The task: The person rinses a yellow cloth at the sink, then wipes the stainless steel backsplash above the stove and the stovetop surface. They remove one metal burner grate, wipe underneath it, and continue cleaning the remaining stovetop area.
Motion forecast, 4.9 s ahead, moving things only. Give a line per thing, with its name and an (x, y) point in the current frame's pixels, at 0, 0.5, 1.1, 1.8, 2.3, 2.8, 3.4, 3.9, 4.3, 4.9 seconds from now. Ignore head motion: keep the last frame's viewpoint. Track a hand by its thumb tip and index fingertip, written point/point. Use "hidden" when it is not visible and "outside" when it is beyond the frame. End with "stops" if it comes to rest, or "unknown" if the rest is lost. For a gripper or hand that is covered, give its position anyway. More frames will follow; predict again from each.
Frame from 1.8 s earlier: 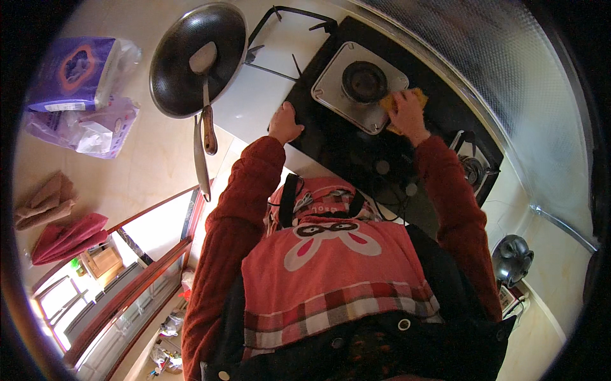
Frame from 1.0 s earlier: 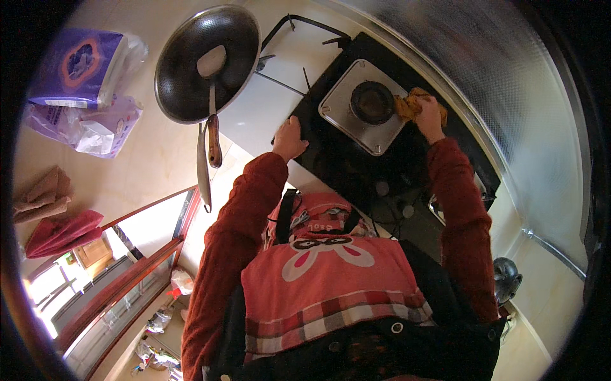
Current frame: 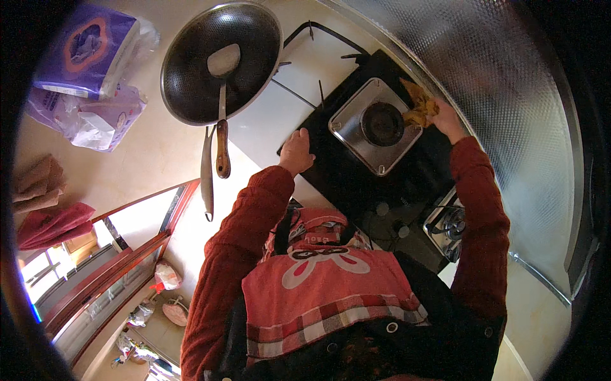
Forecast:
yellow cloth: (419, 105) (360, 80) (365, 163) (369, 156) (405, 138) (485, 199) (502, 275) (473, 282) (465, 268) (461, 260)
black metal burner grate: (451, 225) (451, 225) (451, 225) (451, 225) (451, 225) (451, 225) (451, 225) (460, 228) (457, 225) (472, 231)
left hand: (313, 156)/(304, 140) (314, 156)/(305, 136) (314, 150)/(305, 132) (312, 149)/(304, 131) (309, 149)/(305, 130) (302, 144)/(296, 128) (397, 196)/(394, 188) (423, 213)/(416, 209) (423, 214)/(430, 197) (451, 213)/(444, 207)
right hand: (430, 116)/(428, 101) (366, 98)/(357, 89) (372, 185)/(367, 176) (372, 173)/(364, 166) (393, 154)/(393, 148) (495, 216)/(499, 202) (507, 292)/(512, 282) (477, 290)/(481, 284) (471, 275)/(474, 268) (467, 265)/(468, 259)

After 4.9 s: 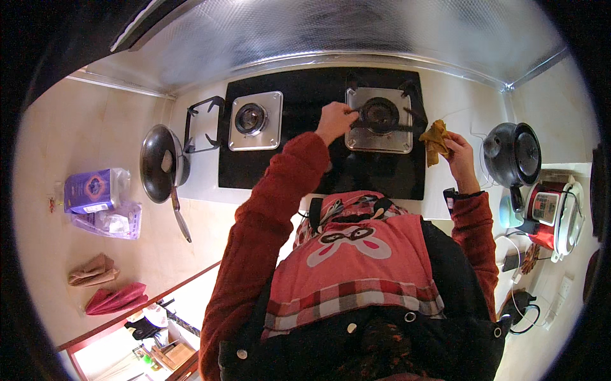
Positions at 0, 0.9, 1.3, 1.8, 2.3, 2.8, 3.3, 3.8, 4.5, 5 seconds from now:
yellow cloth: (435, 141) (427, 136) (409, 115) (327, 109) (323, 81) (403, 72) (407, 74) (412, 93) (365, 82) (398, 87)
black metal burner grate: (386, 105) (233, 116) (236, 119) (240, 122) stops
left hand: (358, 115)/(352, 118) (225, 146)/(226, 145) (231, 149)/(232, 150) (234, 160)/(227, 161) (269, 195)/(244, 184) (269, 194)/(247, 187) (266, 194)/(248, 188) stops
right hand: (446, 138)/(444, 133) (437, 133)/(433, 126) (415, 115)/(413, 109) (346, 111)/(344, 100) (328, 106)/(325, 99) (396, 91)/(398, 93) (403, 91)/(405, 87) (411, 103)/(416, 105) (353, 95)/(355, 90) (386, 94)/(384, 91)

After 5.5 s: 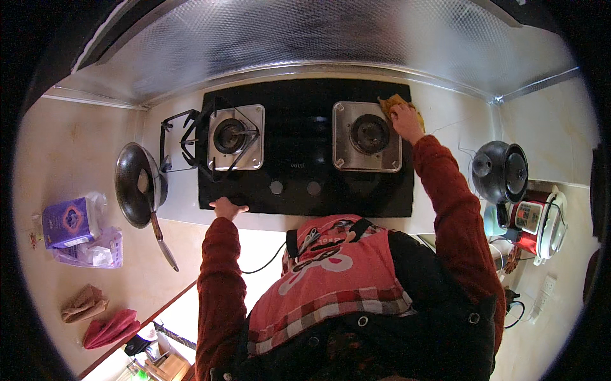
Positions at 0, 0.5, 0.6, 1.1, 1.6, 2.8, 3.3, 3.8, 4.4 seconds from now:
left hand: (245, 209)/(226, 205) (246, 209)/(222, 202) (246, 209)/(222, 202) (245, 207)/(227, 207) (244, 208)/(228, 204) (243, 210)/(225, 204) (241, 209)/(222, 202) (235, 209)/(205, 201) (228, 212)/(201, 205)
right hand: (393, 115)/(392, 110) (405, 114)/(404, 111) (399, 117)/(395, 113) (398, 117)/(394, 110) (398, 112)/(396, 107) (401, 120)/(395, 113) (390, 123)/(383, 119) (387, 125)/(381, 120) (379, 122)/(370, 120)

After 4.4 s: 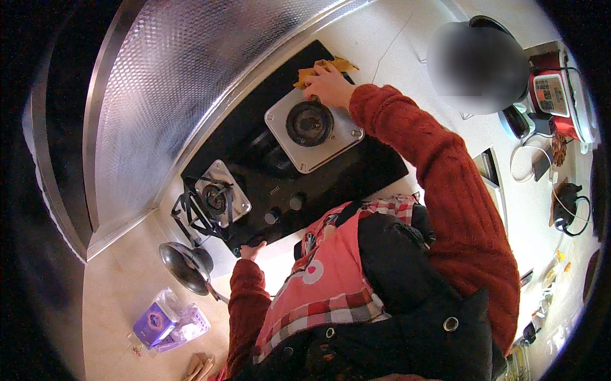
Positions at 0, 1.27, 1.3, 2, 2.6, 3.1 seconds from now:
yellow cloth: (323, 70) (335, 75) (334, 75) (335, 73) (318, 69) (310, 68)
right hand: (319, 96)/(311, 100) (334, 99)/(322, 100) (334, 100)/(322, 101) (328, 95)/(317, 97) (317, 97)/(309, 101) (311, 92)/(303, 95)

